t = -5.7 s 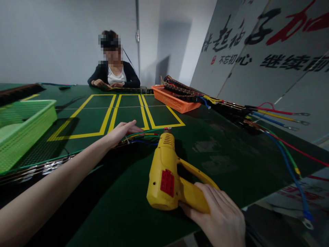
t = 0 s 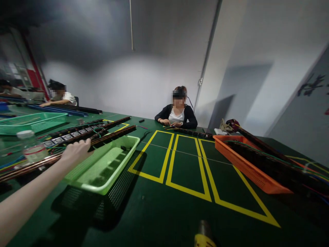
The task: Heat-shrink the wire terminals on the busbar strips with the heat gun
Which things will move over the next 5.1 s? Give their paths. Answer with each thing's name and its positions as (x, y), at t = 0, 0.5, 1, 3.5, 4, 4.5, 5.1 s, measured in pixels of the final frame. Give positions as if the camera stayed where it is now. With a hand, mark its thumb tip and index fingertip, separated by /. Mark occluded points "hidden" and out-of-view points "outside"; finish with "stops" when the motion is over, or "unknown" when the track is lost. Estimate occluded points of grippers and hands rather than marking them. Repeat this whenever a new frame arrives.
yellow heat gun: (205, 240) (205, 240) (205, 240) hidden outside outside outside
black busbar strip with colored wires: (67, 154) (38, 152) outside (108, 216) (112, 215) (116, 212) (121, 218)
left hand: (95, 148)/(89, 143) (68, 149)/(78, 134) outside (192, 208)/(187, 212) (205, 227)/(195, 222) (205, 210)/(198, 213) (195, 210)/(195, 209)

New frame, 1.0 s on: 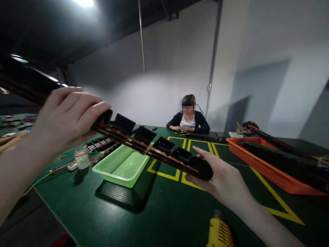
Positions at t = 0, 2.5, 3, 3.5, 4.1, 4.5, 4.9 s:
yellow heat gun: (220, 237) hidden outside outside outside outside outside
black busbar strip with colored wires: (98, 123) (137, 200) (140, 199) (142, 197) (147, 200) (144, 203) (144, 206)
left hand: (101, 124)/(108, 106) (205, 199)/(201, 204) (217, 215)/(209, 212) (216, 201)/(212, 206) (207, 200)/(207, 200) (195, 206)/(201, 202) (194, 205)/(195, 202)

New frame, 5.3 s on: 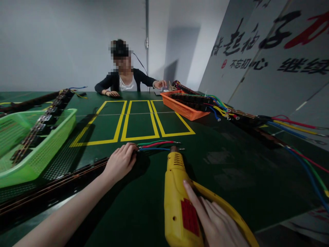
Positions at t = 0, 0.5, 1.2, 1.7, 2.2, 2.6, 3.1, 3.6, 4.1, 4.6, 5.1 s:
yellow heat gun: (179, 196) (151, 200) (184, 197) (188, 198) (158, 197) (144, 201) (158, 198) (188, 195) (167, 201) (147, 207) (147, 202)
black busbar strip with colored wires: (59, 188) (56, 189) (60, 188) (62, 188) (61, 188) (62, 187) (61, 186) (56, 188) (57, 190) (54, 193) (63, 187)
right hand: (182, 234)/(188, 182) (174, 222)/(157, 190) outside/(194, 181) (188, 244)/(199, 180) (179, 221)/(164, 185) (154, 226)/(149, 191) (178, 223)/(164, 187) (193, 236)/(198, 184) outside/(172, 184) outside/(152, 186) (167, 231)/(150, 185)

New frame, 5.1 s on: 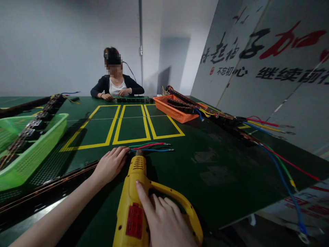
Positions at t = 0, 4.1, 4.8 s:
yellow heat gun: (135, 200) (137, 203) (145, 200)
right hand: (154, 226)/(138, 183) (150, 226)/(140, 187) (159, 229)/(148, 183)

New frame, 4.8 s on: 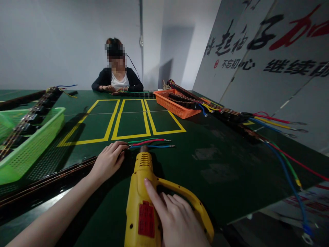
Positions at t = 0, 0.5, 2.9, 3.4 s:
yellow heat gun: (144, 197) (175, 193) (160, 192) (135, 196)
right hand: (158, 226)/(147, 180) (170, 241)/(185, 175) (178, 211)/(168, 178) (150, 211)/(138, 185)

